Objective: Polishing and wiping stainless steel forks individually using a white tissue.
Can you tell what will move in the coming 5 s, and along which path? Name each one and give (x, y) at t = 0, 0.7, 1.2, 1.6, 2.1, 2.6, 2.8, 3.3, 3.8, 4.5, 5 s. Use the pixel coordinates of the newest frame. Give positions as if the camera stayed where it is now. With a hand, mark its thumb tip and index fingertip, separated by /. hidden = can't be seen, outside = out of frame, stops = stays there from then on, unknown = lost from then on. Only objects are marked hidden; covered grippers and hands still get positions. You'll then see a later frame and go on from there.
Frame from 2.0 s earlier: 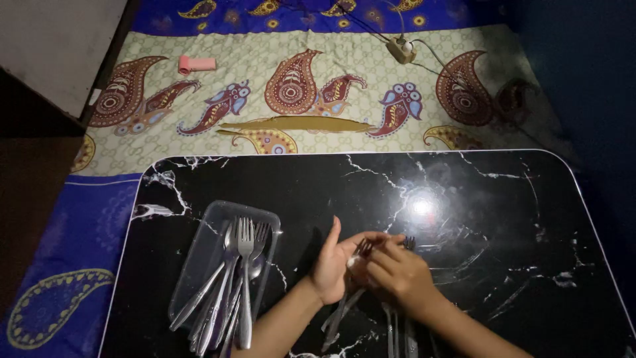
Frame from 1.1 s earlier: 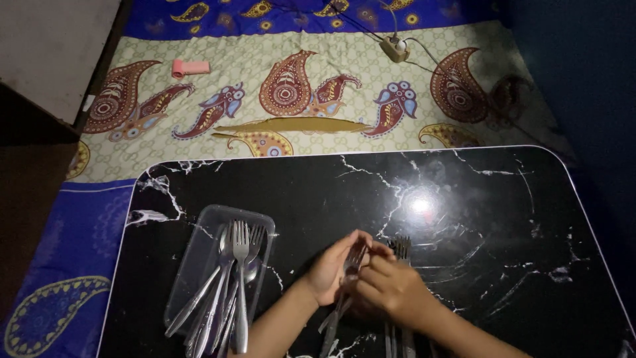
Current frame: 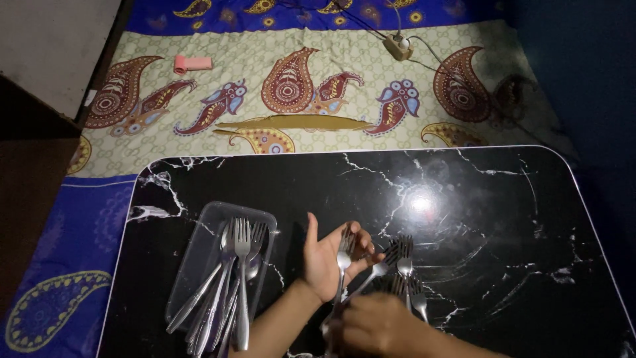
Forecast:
white tissue: (329, 328) (331, 333) (333, 320) (335, 311) (332, 315) (357, 252) (354, 260) (379, 240) (386, 238) (393, 233) (406, 227)
stainless steel fork: (340, 285) (343, 285) (344, 286) (342, 285) (343, 285) (346, 287) (346, 289) (346, 286) (344, 289) (357, 284) (361, 275)
left hand: (306, 212)/(349, 234) (304, 213)/(350, 234) (304, 213)/(352, 232) (302, 212)/(349, 233) (302, 211)/(351, 234) (313, 211)/(372, 238) (315, 212)/(376, 237) (360, 259)/(392, 232) (361, 248)/(386, 226) (372, 253)/(393, 247) (372, 252)/(381, 221)
right hand: (350, 340)/(342, 330) (347, 343)/(349, 335) (346, 331)/(349, 321) (349, 321)/(343, 309) (353, 325)/(342, 312) (372, 265)/(367, 250) (369, 270)/(371, 261) (389, 250)/(391, 242) (383, 244)/(384, 232) (400, 251)/(397, 231) (401, 229)/(402, 213)

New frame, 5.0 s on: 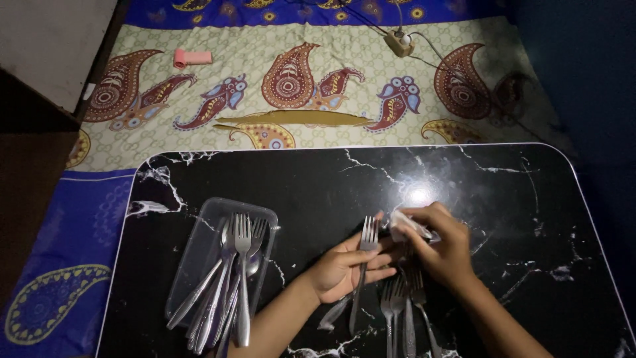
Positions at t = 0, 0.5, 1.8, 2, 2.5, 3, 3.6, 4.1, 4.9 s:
white tissue: (407, 225) (377, 230) (370, 235) (358, 252) (360, 260) hidden hidden hidden hidden
left hand: (373, 249)/(382, 218) (376, 269)/(385, 223) (333, 214)/(390, 217) (323, 208)/(381, 204) (333, 210)/(384, 211) (348, 217)/(391, 219) (356, 224)/(386, 225) (356, 226)/(375, 212) (352, 222)/(374, 209)
right hand: (403, 227)/(404, 211) (389, 242)/(386, 223) (381, 244)/(370, 226) (377, 270)/(355, 253) (377, 276)/(368, 260) (371, 311)/(356, 299) (372, 311)/(359, 302) (365, 328)/(351, 319) (365, 339)/(353, 328)

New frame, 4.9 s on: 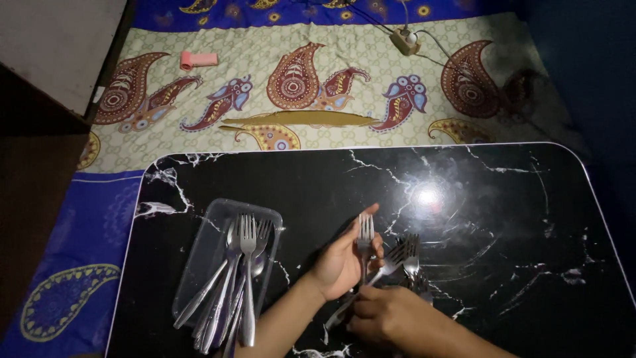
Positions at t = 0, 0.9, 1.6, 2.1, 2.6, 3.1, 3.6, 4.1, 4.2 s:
white tissue: hidden hidden hidden hidden (364, 305) (366, 287) (367, 260) (372, 245) (377, 241)
stainless steel fork: (364, 266) (368, 268) (369, 268) (371, 269) (371, 268) (371, 272) (372, 275) (375, 282) (374, 282)
left hand: (355, 220)/(377, 207) (358, 222)/(378, 207) (359, 222)/(379, 210) (360, 222)/(380, 211) (362, 223)/(382, 210) (362, 223)/(381, 212) (355, 221)/(383, 213) (348, 216)/(397, 219) (351, 219)/(398, 223)
right hand: (367, 338)/(356, 327) (374, 333)/(361, 323) (373, 334)/(361, 324) (380, 315)/(365, 305) (381, 317)/(366, 305) (381, 301)/(370, 288) (382, 270)/(370, 257) (385, 260)/(379, 242) (390, 256)/(388, 241)

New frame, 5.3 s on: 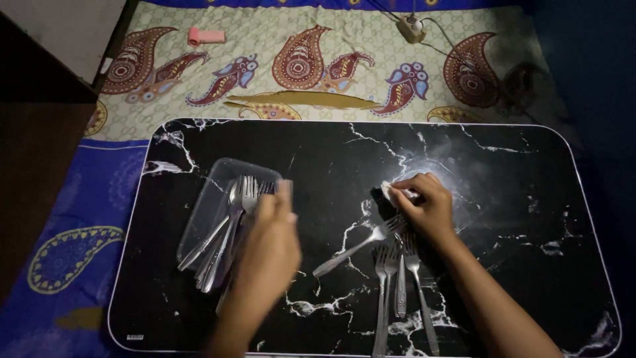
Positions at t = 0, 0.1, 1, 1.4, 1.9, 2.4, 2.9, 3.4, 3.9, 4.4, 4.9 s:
white tissue: (393, 191) (393, 191) (392, 191) (390, 190) (391, 188) (378, 199) (359, 201) (365, 196) (364, 198) (371, 194) (361, 206)
stainless steel fork: (277, 204) (250, 202) (223, 231) stops
stainless steel fork: (361, 245) (361, 245) (361, 245) (372, 237) (356, 240) (359, 234) (353, 242) stops
left hand: (290, 217)/(282, 185) (256, 223)/(248, 184) (372, 262)/(364, 248) (365, 250)/(352, 243) (362, 230)/(358, 231) (364, 230)/(361, 195) (361, 237)/(365, 204) (360, 239)/(368, 209) (358, 237)/(366, 210) (359, 240)/(370, 214) (359, 240)/(371, 215)
right hand: (395, 191)/(397, 186) (393, 192)/(395, 187) (394, 188)/(395, 185) (393, 189)/(394, 185) (398, 185)/(399, 181) (391, 204)/(379, 186) (374, 216)/(364, 196) (373, 210)/(368, 192) (375, 215)/(368, 193) (381, 208)/(376, 189) (373, 224)/(368, 208)

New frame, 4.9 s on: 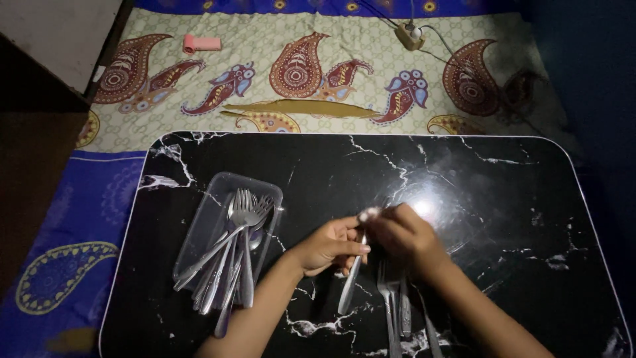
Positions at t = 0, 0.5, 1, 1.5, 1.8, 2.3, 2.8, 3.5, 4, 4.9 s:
white tissue: (368, 215) (368, 222) (373, 213) (383, 204) (381, 205) (382, 207) (384, 206) (374, 213) (384, 204) (372, 215)
right hand: (380, 233)/(375, 216) (371, 235)/(369, 222) (379, 227)/(381, 216) (385, 211)/(391, 207) (385, 216)/(387, 204) (382, 216)/(386, 207) (390, 215)/(391, 209) (380, 226)/(384, 220) (387, 217)/(389, 207) (375, 229)/(379, 223)

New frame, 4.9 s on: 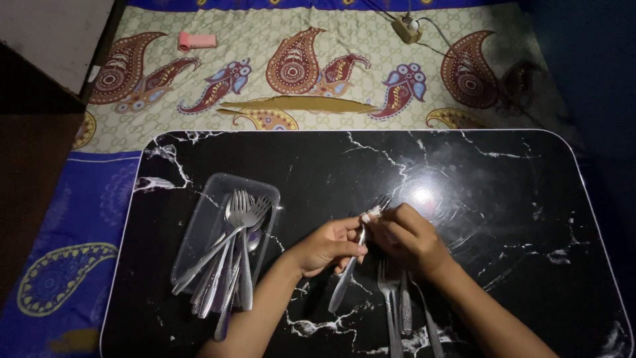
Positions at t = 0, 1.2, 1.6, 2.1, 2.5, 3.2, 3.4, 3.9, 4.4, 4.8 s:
white tissue: (371, 214) (367, 216) (360, 215) (361, 212) (354, 217) (331, 273) (331, 273) (331, 274) hidden hidden
stainless steel fork: (355, 255) (354, 252) (342, 242) (348, 245) (349, 242) (344, 236) (343, 239) stops
left hand: (362, 249)/(377, 221) (360, 242)/(372, 230) (349, 220)/(366, 217) (347, 213)/(368, 219) stops
right hand: (374, 228)/(378, 222) (369, 233)/(367, 221) (375, 244)/(360, 222) (374, 237)/(364, 216) (367, 242)/(359, 221) (345, 295)/(336, 282) (344, 308)/(338, 298) (344, 295)/(337, 284) (356, 270)/(352, 256) (355, 264)/(354, 255)

